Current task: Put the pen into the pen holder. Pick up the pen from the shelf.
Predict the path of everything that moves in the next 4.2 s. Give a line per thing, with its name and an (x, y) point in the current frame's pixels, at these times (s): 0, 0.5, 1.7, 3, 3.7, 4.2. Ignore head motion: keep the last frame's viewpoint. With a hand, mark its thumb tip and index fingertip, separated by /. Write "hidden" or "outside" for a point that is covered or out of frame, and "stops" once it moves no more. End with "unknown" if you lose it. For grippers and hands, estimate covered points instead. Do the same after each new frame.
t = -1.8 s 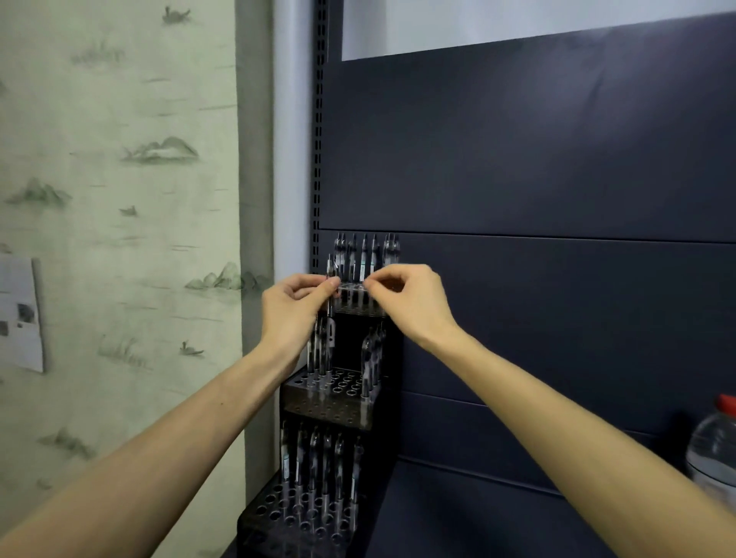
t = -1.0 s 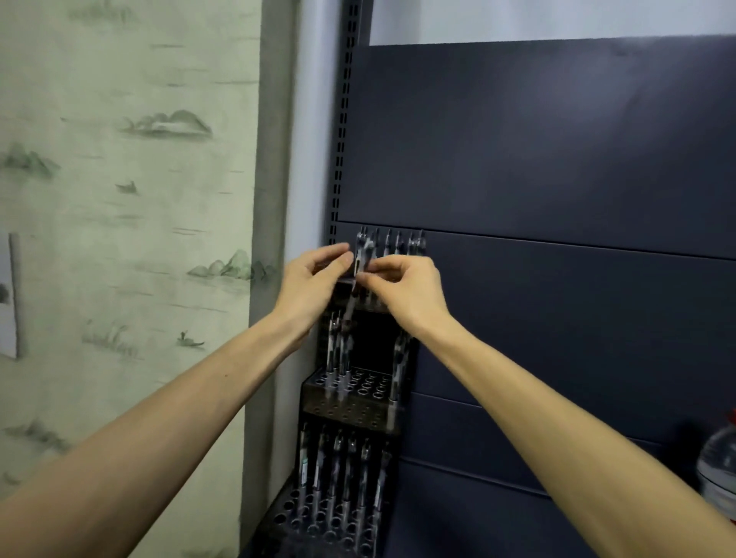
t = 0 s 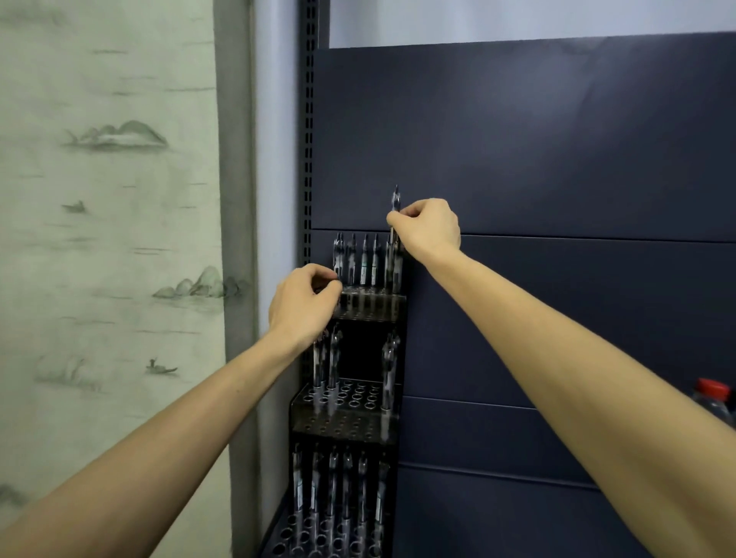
black and clear gel pen: (392, 232) (386, 242) (383, 261) (390, 268) (403, 280) (403, 280)
left hand: (333, 281)/(337, 276) (331, 288)/(336, 283) (330, 291)/(337, 285) (333, 294)/(342, 289) (363, 298)/(368, 302) (463, 413)/(468, 419)
right hand: (396, 217)/(397, 228) (390, 228)/(397, 241) (380, 246)/(398, 239) (392, 225)/(398, 252) (413, 298)/(418, 289) (506, 430)/(492, 417)

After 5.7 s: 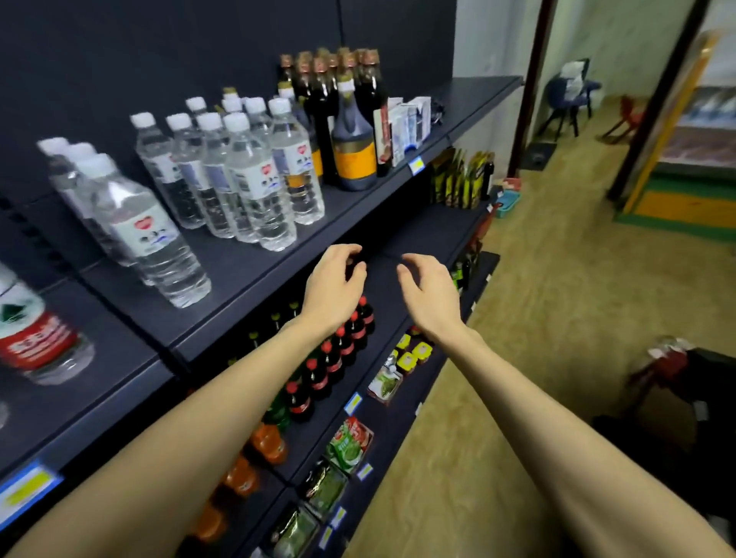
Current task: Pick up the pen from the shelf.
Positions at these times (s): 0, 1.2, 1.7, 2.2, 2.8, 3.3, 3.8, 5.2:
bunch of black gel pens: hidden hidden hidden hidden hidden (430, 100) (431, 95) (431, 67)
left hand: (361, 261)/(360, 246) (466, 119)/(454, 111) (442, 98)/(429, 95) (433, 98)/(420, 98) (443, 105)/(427, 102) (440, 110)/(428, 101) (437, 102)/(431, 96) (431, 70)/(426, 62)
right hand: (404, 265)/(405, 256) (484, 131)/(488, 126) (454, 105)/(454, 97) (438, 100)/(432, 95) (439, 94)/(432, 91) (441, 94)/(434, 91) (440, 91)/(433, 89) (442, 100)/(431, 93)

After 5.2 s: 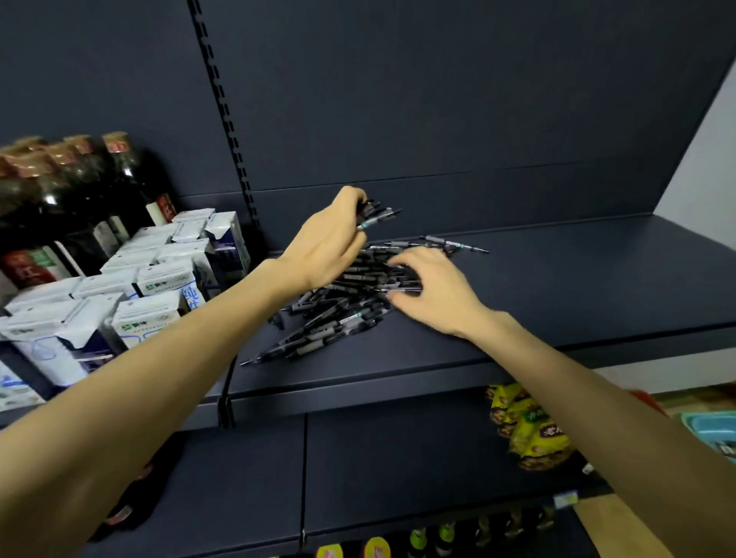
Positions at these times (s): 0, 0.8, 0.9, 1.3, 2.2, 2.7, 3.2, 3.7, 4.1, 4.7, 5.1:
bunch of black gel pens: (366, 219) (294, 225) (283, 222) (270, 232) (231, 246) (240, 251) (252, 264) (272, 273) (299, 273) (317, 284) (318, 281)
bunch of black gel pens: hidden hidden hidden hidden hidden hidden (418, 314) (409, 332) (387, 320) (382, 324) (424, 290)
left hand: (355, 228)/(357, 206) (290, 232)/(290, 212) (282, 232)/(280, 212) (270, 244)/(267, 227) (239, 262)/(237, 249) (251, 269)/(250, 254) (262, 270)/(258, 249) (286, 266)/(280, 257) (310, 262)/(298, 272) (330, 277)/(317, 280) (329, 269)/(319, 276)
right hand: (386, 294)/(387, 264) (332, 341)/(321, 300) (333, 340)/(320, 305) (347, 332)/(330, 310) (329, 327)/(323, 313) (370, 312)/(375, 309) (400, 312)/(415, 287) (398, 311)/(417, 333) (370, 299)/(418, 289) (387, 304)/(416, 287) (408, 298)/(443, 286)

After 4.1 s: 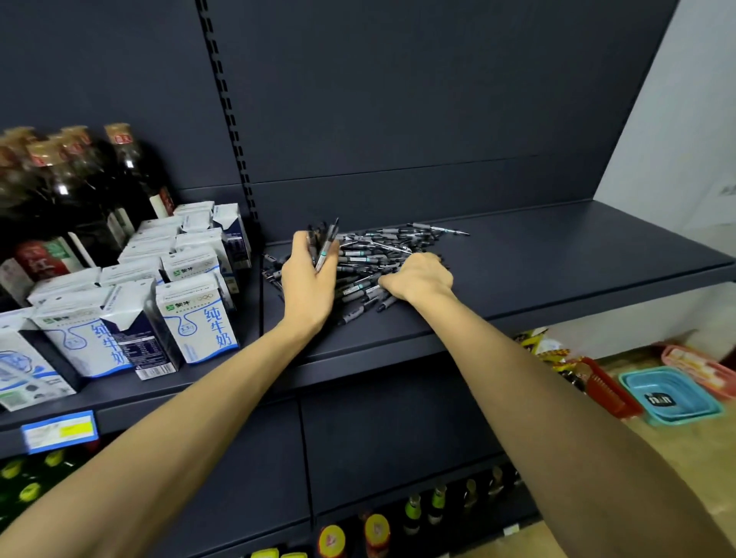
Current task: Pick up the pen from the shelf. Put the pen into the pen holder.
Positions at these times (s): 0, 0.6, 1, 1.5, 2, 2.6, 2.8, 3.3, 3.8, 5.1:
bunch of black gel pens: (321, 253) (340, 261) (339, 259) (337, 257) (325, 258) (276, 253) (238, 256) outside outside hidden
bunch of black gel pens: (393, 296) (386, 301) (423, 267) (418, 284) (404, 287) (358, 261) (331, 259) (53, 303) outside hidden
left hand: (331, 242)/(320, 253) (351, 254)/(340, 258) (349, 248)/(339, 255) (348, 247)/(336, 260) (335, 249)/(332, 251) (289, 240)/(295, 255) (255, 241)/(254, 261) outside outside unknown
right hand: (378, 277)/(417, 267) (391, 282)/(414, 266) (410, 275)/(439, 263) (406, 272)/(424, 277) (401, 276)/(409, 293) (352, 255)/(342, 270) (327, 253)/(320, 276) (6, 321)/(20, 359) outside unknown

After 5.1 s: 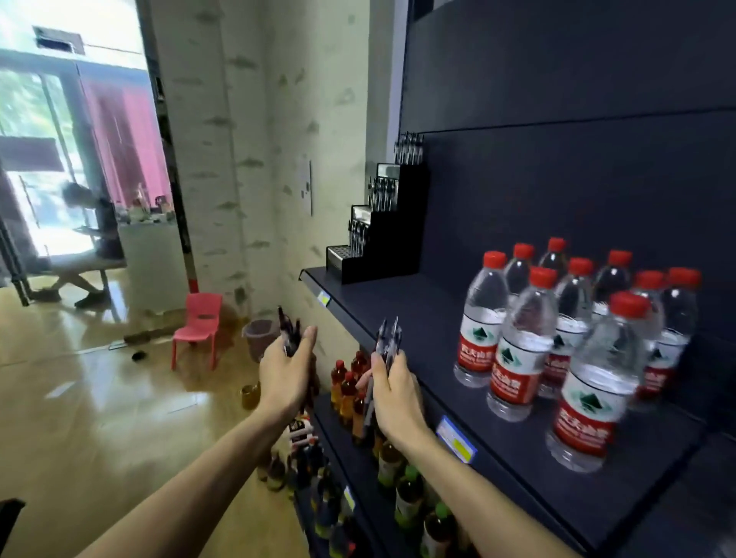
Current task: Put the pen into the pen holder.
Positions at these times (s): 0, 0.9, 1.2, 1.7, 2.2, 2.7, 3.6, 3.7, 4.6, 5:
bunch of black gel pens: (290, 342) (311, 224) (330, 208) (344, 213) (342, 217) (340, 227) (336, 222) stops
bunch of black gel pens: (384, 357) (362, 239) (367, 227) (367, 229) (359, 231) (357, 239) (365, 221) (360, 219) (356, 236) (352, 230)
left hand: (312, 319)/(312, 342) (323, 216)/(314, 235) (339, 201)/(336, 222) (352, 208)/(348, 222) (347, 211)/(345, 229) (345, 220)/(344, 238) (341, 219)/(340, 234) stops
right hand: (372, 346)/(373, 362) (355, 232)/(363, 241) (360, 225)/(370, 230) (361, 228)/(371, 232) (352, 235)/(357, 240) (351, 240)/(356, 247) (360, 218)/(362, 231) (355, 216)/(357, 228) (355, 227)/(352, 241) (347, 224)/(349, 240)

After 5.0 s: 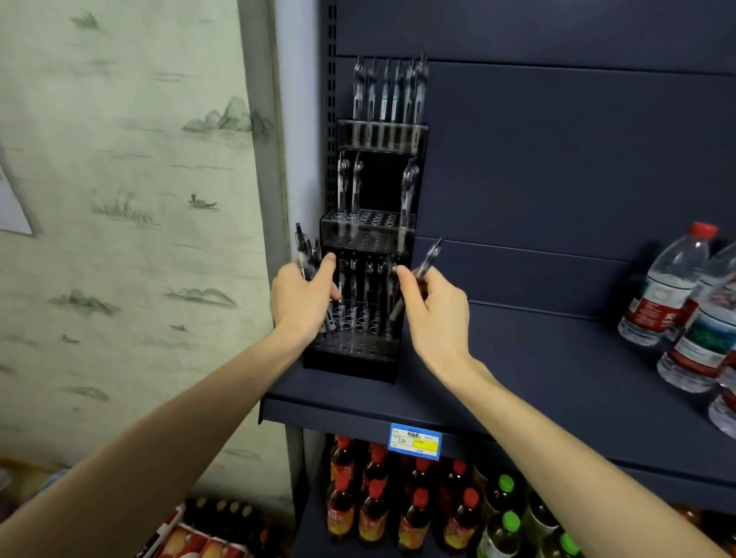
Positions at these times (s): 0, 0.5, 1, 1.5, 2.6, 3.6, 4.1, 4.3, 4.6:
bunch of black gel pens: (311, 266) (309, 268) (313, 268) (306, 272) (311, 270) (318, 269) (295, 287) (288, 275) (295, 261)
bunch of black gel pens: (416, 280) (395, 300) (389, 290) (391, 299) (391, 301) (390, 311) stops
black and clear gel pen: hidden hidden hidden hidden hidden (318, 256) (342, 238) (388, 258) (386, 274)
left hand: (329, 251)/(336, 294) (329, 253)/(336, 295) (331, 253)/(338, 295) (325, 257)/(333, 299) (331, 255)/(336, 296) (344, 270)/(327, 290) (313, 283)/(297, 301) (306, 259)/(294, 292) (317, 241)/(311, 269)
right hand: (400, 269)/(411, 301) (369, 301)/(406, 307) (374, 249)/(383, 258) (384, 259)/(393, 268) (389, 249)/(397, 252) (347, 232)/(350, 251) (379, 196)/(377, 213) (388, 207)/(394, 226) (389, 229)/(395, 244)

